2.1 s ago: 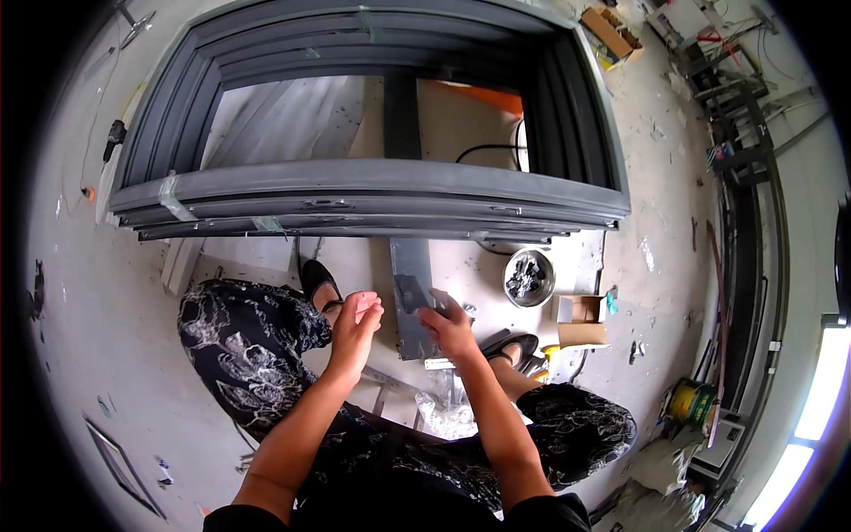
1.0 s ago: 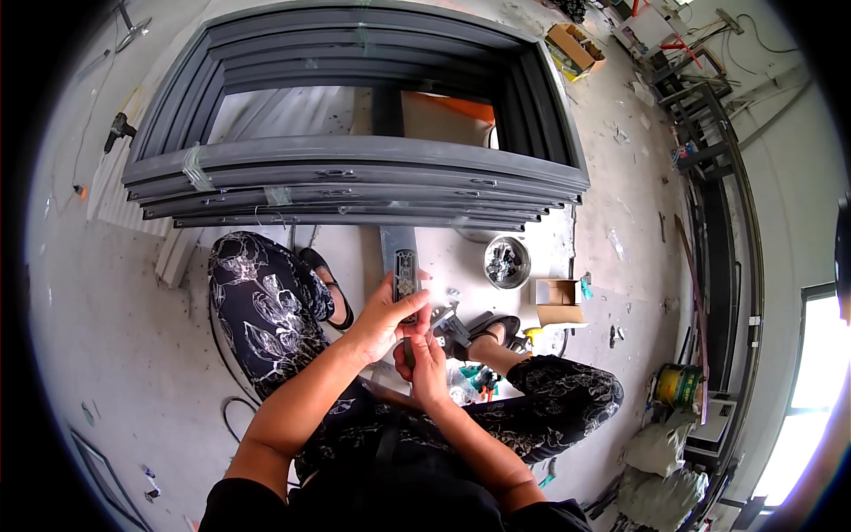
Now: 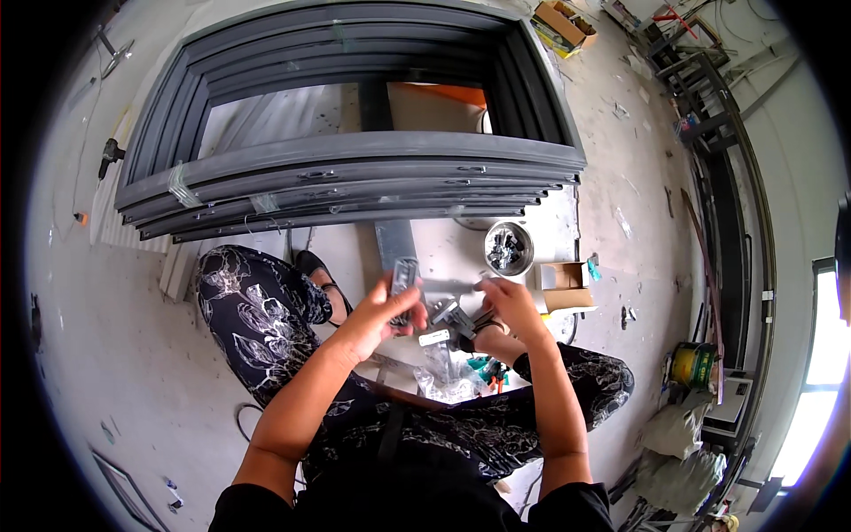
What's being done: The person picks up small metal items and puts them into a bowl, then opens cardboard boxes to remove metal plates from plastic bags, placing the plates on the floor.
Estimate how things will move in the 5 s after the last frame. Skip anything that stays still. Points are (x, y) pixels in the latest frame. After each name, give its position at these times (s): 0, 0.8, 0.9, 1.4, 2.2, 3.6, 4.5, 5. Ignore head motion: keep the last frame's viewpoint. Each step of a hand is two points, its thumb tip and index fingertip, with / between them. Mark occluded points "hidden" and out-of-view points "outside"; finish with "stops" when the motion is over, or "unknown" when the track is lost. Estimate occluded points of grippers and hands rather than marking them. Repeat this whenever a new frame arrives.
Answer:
grey metal window handle: (403, 289) (375, 277) (383, 276) (386, 262) (388, 268) (390, 267) (393, 268) (391, 280)
flat metal cover plate: hidden hidden hidden (463, 249) hidden (437, 300) (406, 300) (403, 287)
left hand: (417, 291)/(416, 281) (379, 282)/(376, 269) (390, 297)/(384, 267) (404, 284)/(392, 257) (395, 300)/(391, 260) (392, 291)/(392, 250) (393, 293)/(391, 252) (390, 293)/(407, 255)
right hand: (484, 285)/(478, 293) (455, 299)/(459, 301) (467, 300)/(466, 301) (440, 257)/(436, 258) (407, 290)/(416, 291) (451, 281)/(421, 269) (413, 271)/(406, 260) (407, 252)/(403, 246)

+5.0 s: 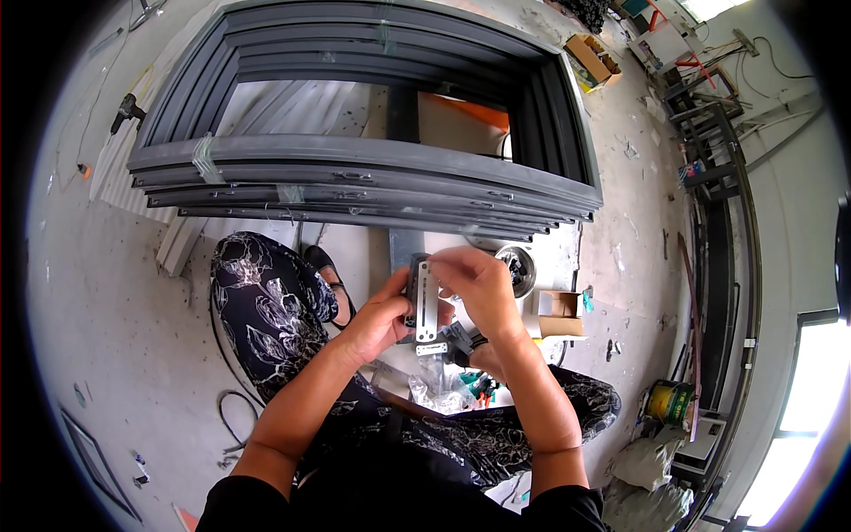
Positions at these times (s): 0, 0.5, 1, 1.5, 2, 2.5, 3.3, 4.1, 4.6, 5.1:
left hand: (413, 305)/(433, 270) (405, 301)/(432, 268) (407, 300)/(431, 271) (409, 299)/(433, 274) (420, 314)/(432, 279) (408, 289)/(427, 269) (413, 285)/(437, 273) (410, 287)/(441, 276) (412, 284)/(441, 276) (407, 278)/(422, 287)
right hand: (437, 268)/(433, 262) (438, 264)/(436, 258) (440, 266)/(444, 263) (438, 266)/(440, 262) (439, 266)/(445, 260) (438, 316)/(452, 302) (425, 325)/(446, 312) (422, 326)/(448, 313) (421, 327)/(443, 315) (406, 328)/(427, 319)

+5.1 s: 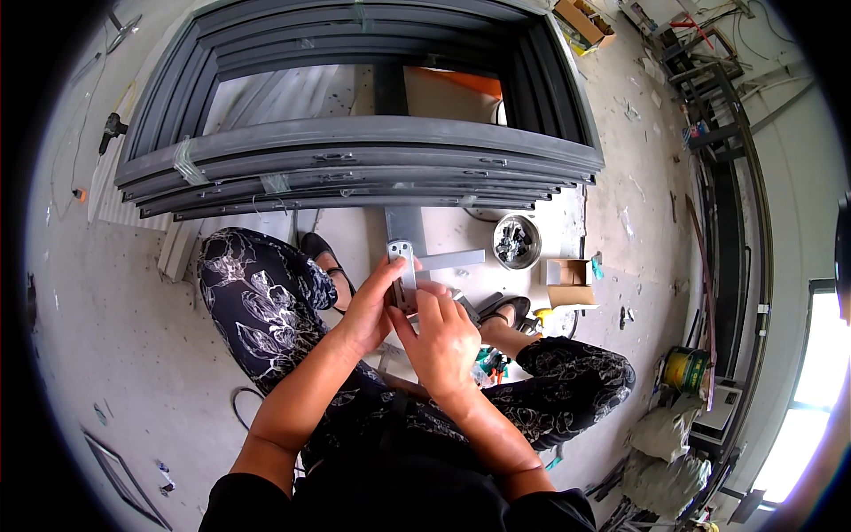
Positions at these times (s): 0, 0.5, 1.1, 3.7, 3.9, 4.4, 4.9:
right hand: (399, 311)/(421, 299) (434, 300)/(422, 303) (419, 310)/(413, 322) (371, 282)/(375, 278) (360, 302)/(364, 294) (495, 382)/(502, 380) (510, 341)/(511, 340)

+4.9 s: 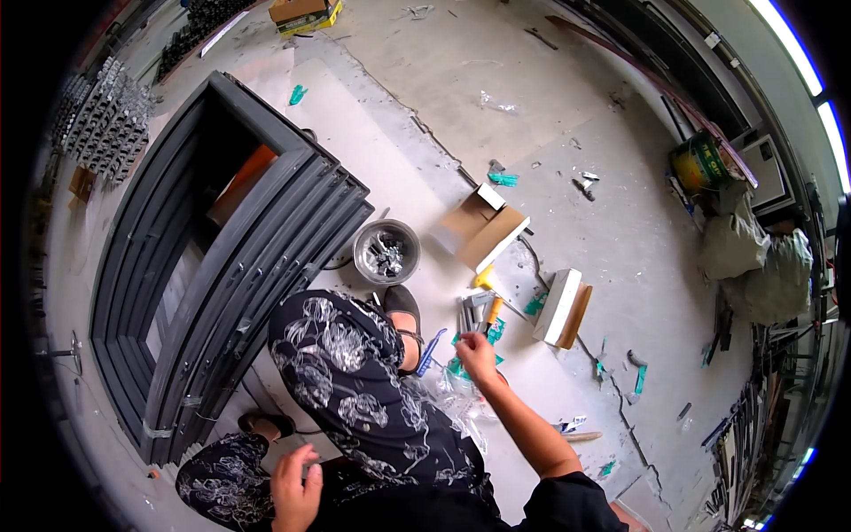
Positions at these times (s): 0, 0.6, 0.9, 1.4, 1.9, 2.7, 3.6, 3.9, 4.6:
open brown cardboard box: (483, 229) (496, 208) (564, 164) (509, 205) stops
yellow T-handle hex key: (484, 278) (484, 278) (484, 278) (486, 278) (472, 251) (359, 262) (344, 337) (344, 337) hidden
left hand: (315, 467)/(310, 449) (344, 463)/(327, 444) (335, 464)/(320, 446) (334, 465)/(322, 446) (356, 456)/(344, 439) (208, 446)/(201, 427) (206, 444)/(202, 430) (209, 436)/(206, 424) (287, 452)/(286, 444)
right hand: (459, 342)/(463, 337) (503, 240)/(507, 238) (563, 197)/(564, 196) (481, 280)/(493, 267) (479, 258)/(476, 249) (338, 222)/(350, 222) (341, 300)/(344, 290) (328, 197)/(320, 186) (434, 390)/(437, 372)

